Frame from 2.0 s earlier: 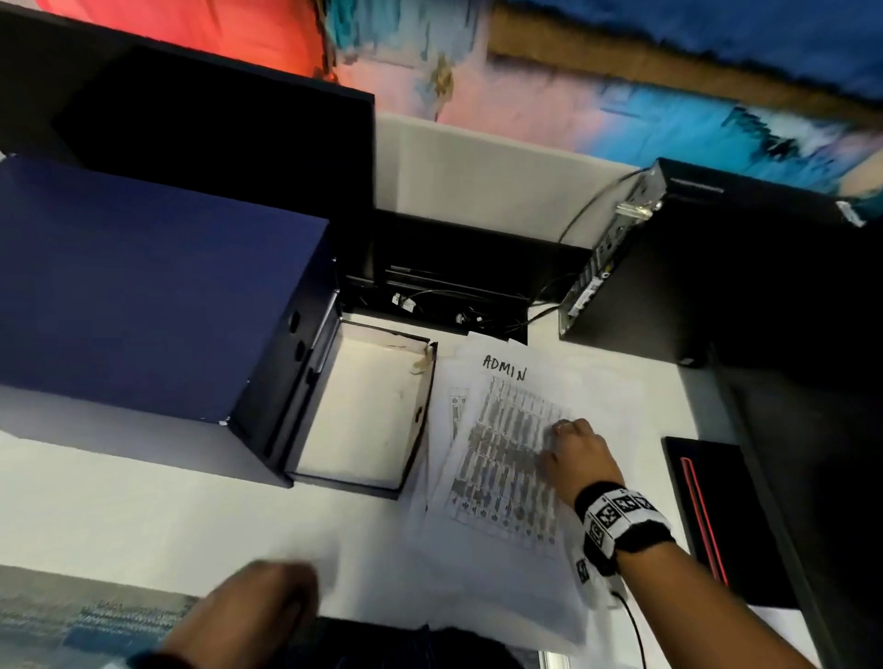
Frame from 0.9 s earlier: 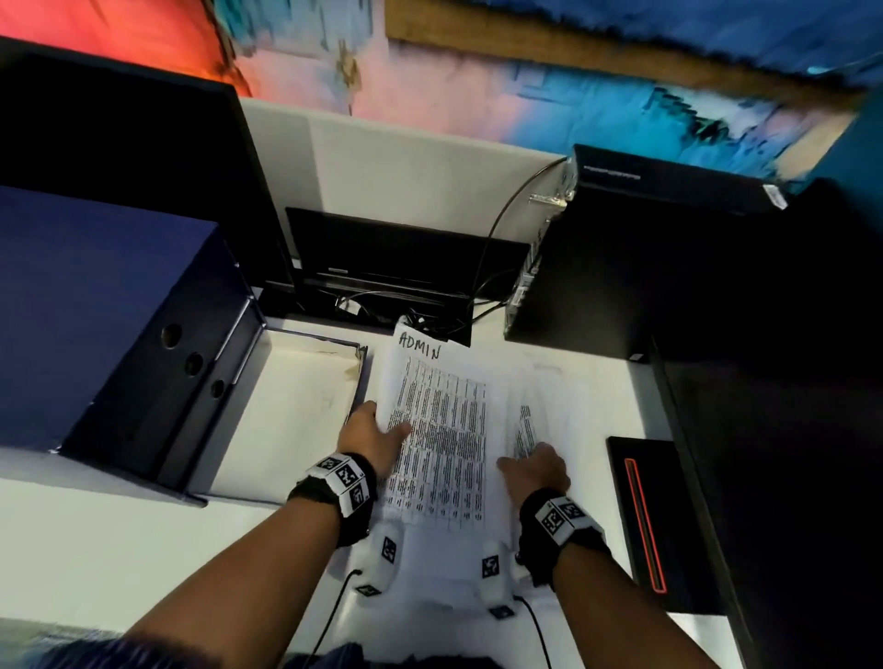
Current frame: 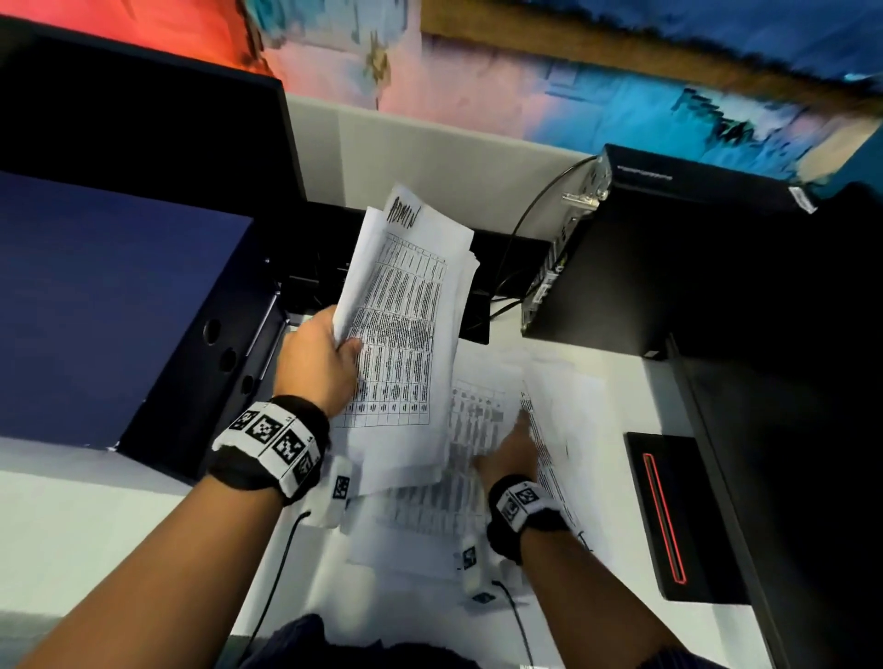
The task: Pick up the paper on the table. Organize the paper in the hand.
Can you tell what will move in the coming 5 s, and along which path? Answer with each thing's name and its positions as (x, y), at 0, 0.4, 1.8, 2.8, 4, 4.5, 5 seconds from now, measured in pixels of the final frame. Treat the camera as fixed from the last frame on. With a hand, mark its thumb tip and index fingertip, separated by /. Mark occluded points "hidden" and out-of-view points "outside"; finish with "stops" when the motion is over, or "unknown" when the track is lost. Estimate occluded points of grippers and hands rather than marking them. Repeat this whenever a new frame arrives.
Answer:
stack of printed paper sheets: (400, 342) (393, 338) (458, 436) (395, 416) (395, 381) (410, 410) (440, 475)
left hand: (356, 337)/(350, 335) (347, 335)/(338, 331) (399, 387)/(389, 390) (348, 403)/(340, 382) (349, 365)/(340, 342) (365, 392)/(353, 367) (401, 415)/(402, 389)
right hand: (488, 461)/(529, 411) (484, 461)/(545, 422) (519, 430)/(542, 407) (541, 432)/(566, 424) (509, 467)/(575, 449) (592, 420)/(603, 428) (686, 329)/(692, 321)

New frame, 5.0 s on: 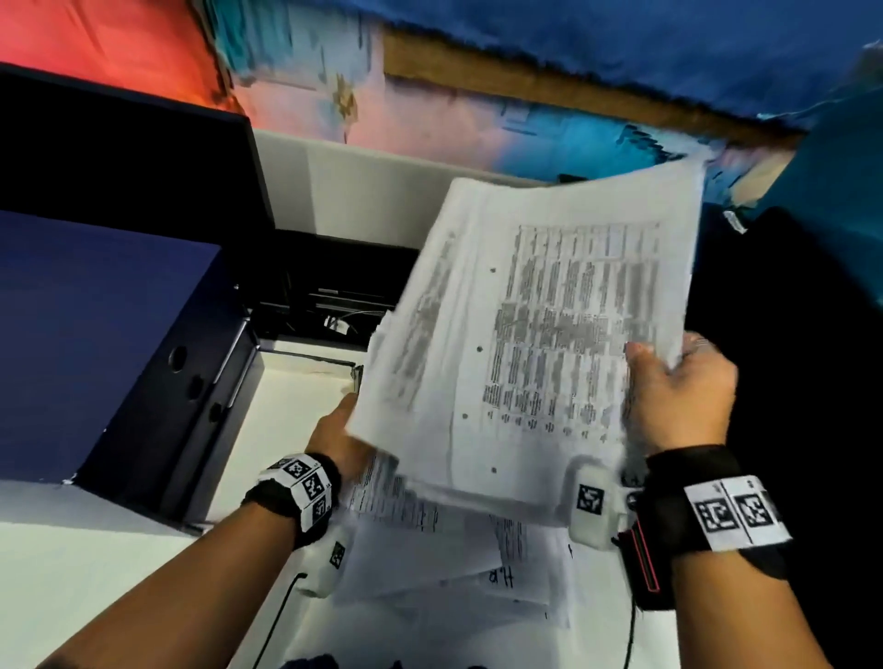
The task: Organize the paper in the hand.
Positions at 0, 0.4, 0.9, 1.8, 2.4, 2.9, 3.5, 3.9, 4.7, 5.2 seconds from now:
stack of printed paper sheets: (414, 497) (437, 456) (462, 372) (455, 333) (365, 274) (395, 445) (416, 450) (378, 395) (335, 362) (371, 396)
left hand: (373, 437)/(374, 411) (383, 393)/(367, 418) (383, 380)/(381, 358) (385, 342)/(374, 332) (311, 287)/(300, 289) (363, 412)/(330, 425) (370, 410)/(339, 411) (324, 381)/(319, 363) (286, 357)/(273, 336) (322, 390)/(312, 370)
right hand: (636, 342)/(641, 334) (503, 452)/(526, 423) (508, 389)/(532, 368) (483, 467)/(551, 454) (474, 468)/(536, 457) (627, 391)/(648, 391) (458, 450)/(479, 416) (476, 483)/(552, 467) (459, 477)/(512, 460) (529, 474)/(544, 471)

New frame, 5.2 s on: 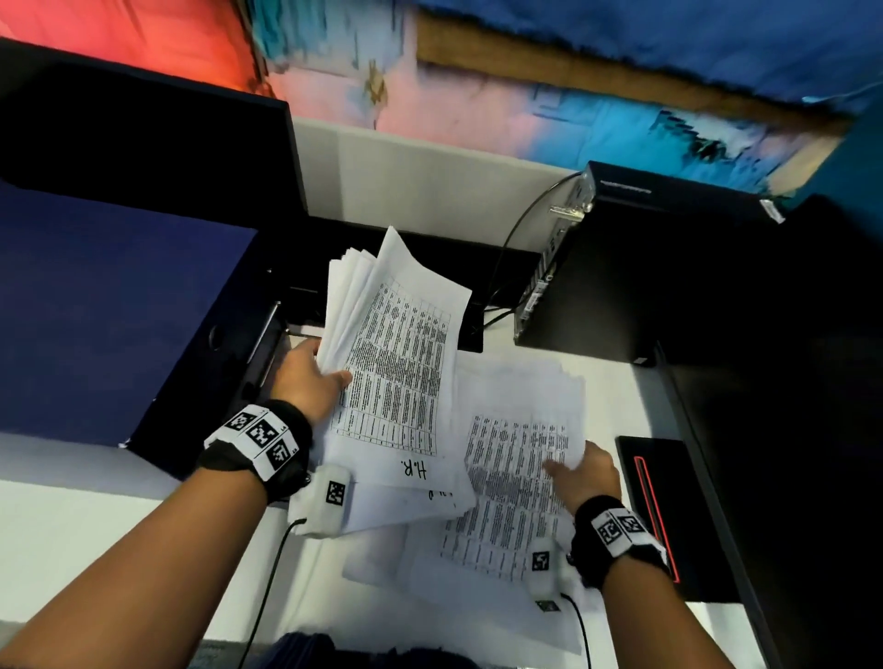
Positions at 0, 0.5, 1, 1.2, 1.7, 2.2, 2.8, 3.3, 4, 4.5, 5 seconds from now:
stack of printed paper sheets: (396, 379) (401, 420) (435, 427) (449, 374) (481, 355) (416, 266) (395, 346) (426, 439) (424, 408) (360, 318) (443, 430)
left hand: (349, 372)/(339, 353) (388, 406)/(382, 399) (397, 404)/(387, 380) (394, 379)/(387, 349) (427, 367)/(402, 331) (368, 276)/(356, 292) (351, 333)/(337, 347) (395, 408)/(370, 409) (376, 391)/(380, 368) (320, 315)/(301, 277) (408, 409)/(401, 380)
right hand: (549, 461)/(565, 459) (587, 381)/(604, 367) (481, 432)/(520, 409) (507, 388)/(551, 361) (508, 374)/(530, 360) (474, 466)/(555, 441) (510, 453)/(525, 448) (636, 353)/(662, 335) (499, 451)/(563, 439) (490, 459)/(534, 438) (649, 368)/(681, 342)

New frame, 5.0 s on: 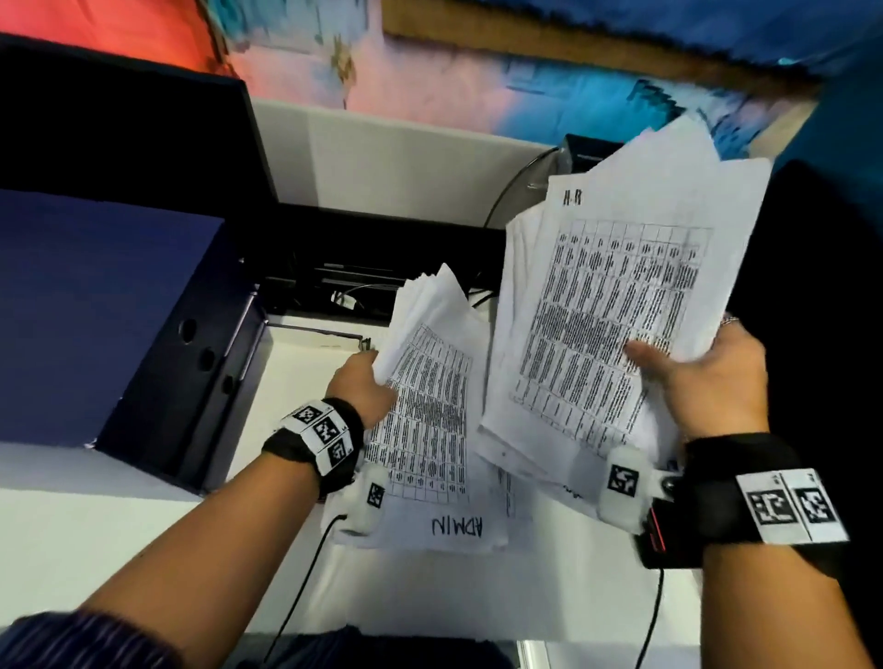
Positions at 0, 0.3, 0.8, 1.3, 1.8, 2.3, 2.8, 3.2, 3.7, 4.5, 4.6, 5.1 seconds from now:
stack of printed paper sheets: (428, 414) (474, 406) (435, 419) (426, 421) (469, 427) (465, 432) (465, 433) (461, 433) (500, 274) (496, 342) stops
left hand: (392, 394)/(384, 366) (396, 393)/(389, 388) (377, 403)/(372, 384) (367, 399)/(362, 383) (397, 384)/(389, 408) (410, 391)/(379, 402) (425, 379)/(381, 380) (425, 396)/(412, 394) (417, 286)/(406, 269) (460, 283)/(429, 235) (447, 255)/(441, 237) (451, 324)/(423, 262)
right hand: (627, 342)/(658, 315) (528, 403)/(555, 385) (523, 440)/(545, 429) (622, 358)/(625, 372) (529, 428)/(551, 415) (515, 400)/(529, 374) (505, 387)/(523, 362) (493, 401)/(535, 372) (548, 318)/(557, 307) (556, 318)/(597, 303) (553, 320)/(594, 303) (566, 307)/(589, 300)

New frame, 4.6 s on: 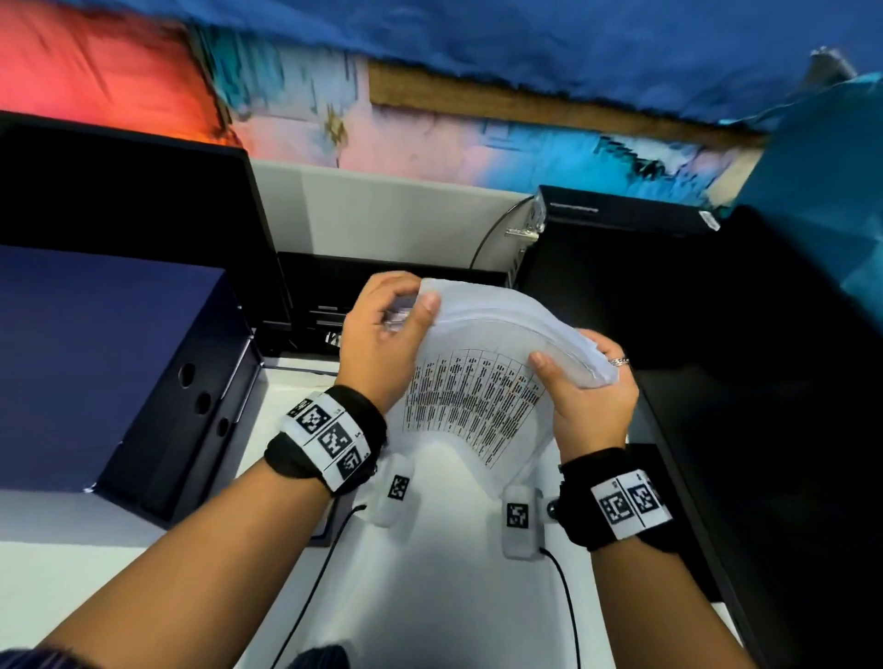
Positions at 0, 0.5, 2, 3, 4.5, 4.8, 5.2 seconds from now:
stack of printed paper sheets: (480, 379) (482, 380) (486, 382) (488, 381) (498, 377) (488, 380) (490, 376)
left hand: (433, 298)/(427, 282) (440, 362)/(412, 304) (438, 296)/(425, 272) (452, 343)/(430, 306) (460, 305)/(440, 288) (424, 295)/(429, 287) (426, 295)/(437, 285)
right hand: (534, 355)/(572, 338) (546, 343)/(566, 336) (534, 369)/(582, 335) (544, 352)/(561, 336) (558, 341)/(583, 337) (588, 325)/(590, 325) (595, 325)/(590, 324)

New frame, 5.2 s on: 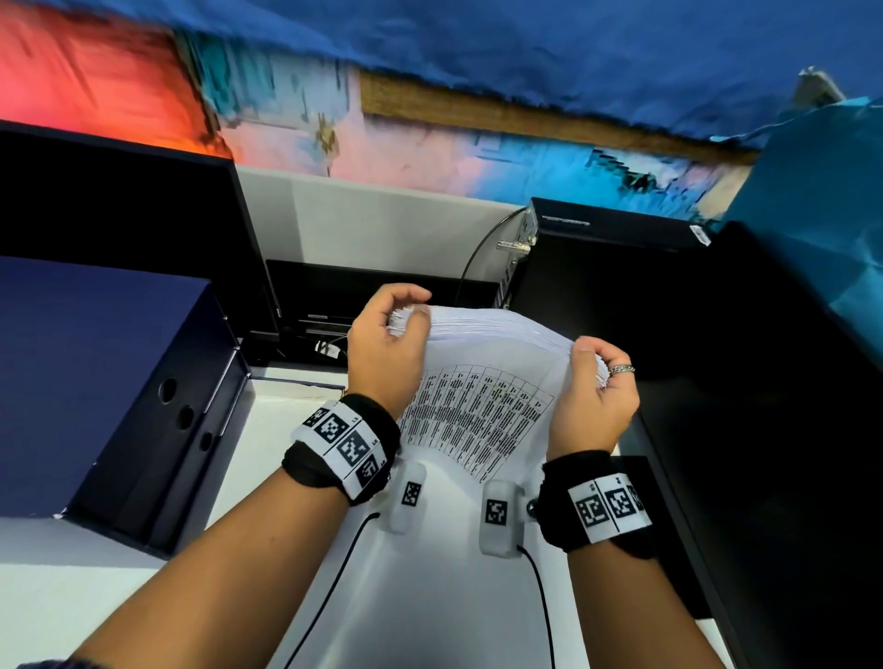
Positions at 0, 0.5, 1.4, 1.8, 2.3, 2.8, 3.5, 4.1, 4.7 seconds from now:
stack of printed paper sheets: (480, 393) (482, 393) (483, 394) (482, 402) (484, 400) (483, 389) (466, 345) (502, 367) (493, 393)
left hand: (416, 310)/(427, 301) (416, 308)/(421, 305) (448, 339)/(432, 314) (442, 359)/(425, 317) (449, 364)/(438, 337) (469, 346)/(437, 241) (374, 338)/(372, 322) (432, 357)/(429, 340) (453, 351)/(420, 308)
right hand: (586, 343)/(582, 342) (593, 344)/(582, 339) (542, 368)/(566, 357) (528, 379)/(551, 365) (541, 363)/(566, 352) (517, 362)/(530, 348) (523, 391)/(500, 398) (570, 377)/(591, 367) (572, 366)/(595, 351)

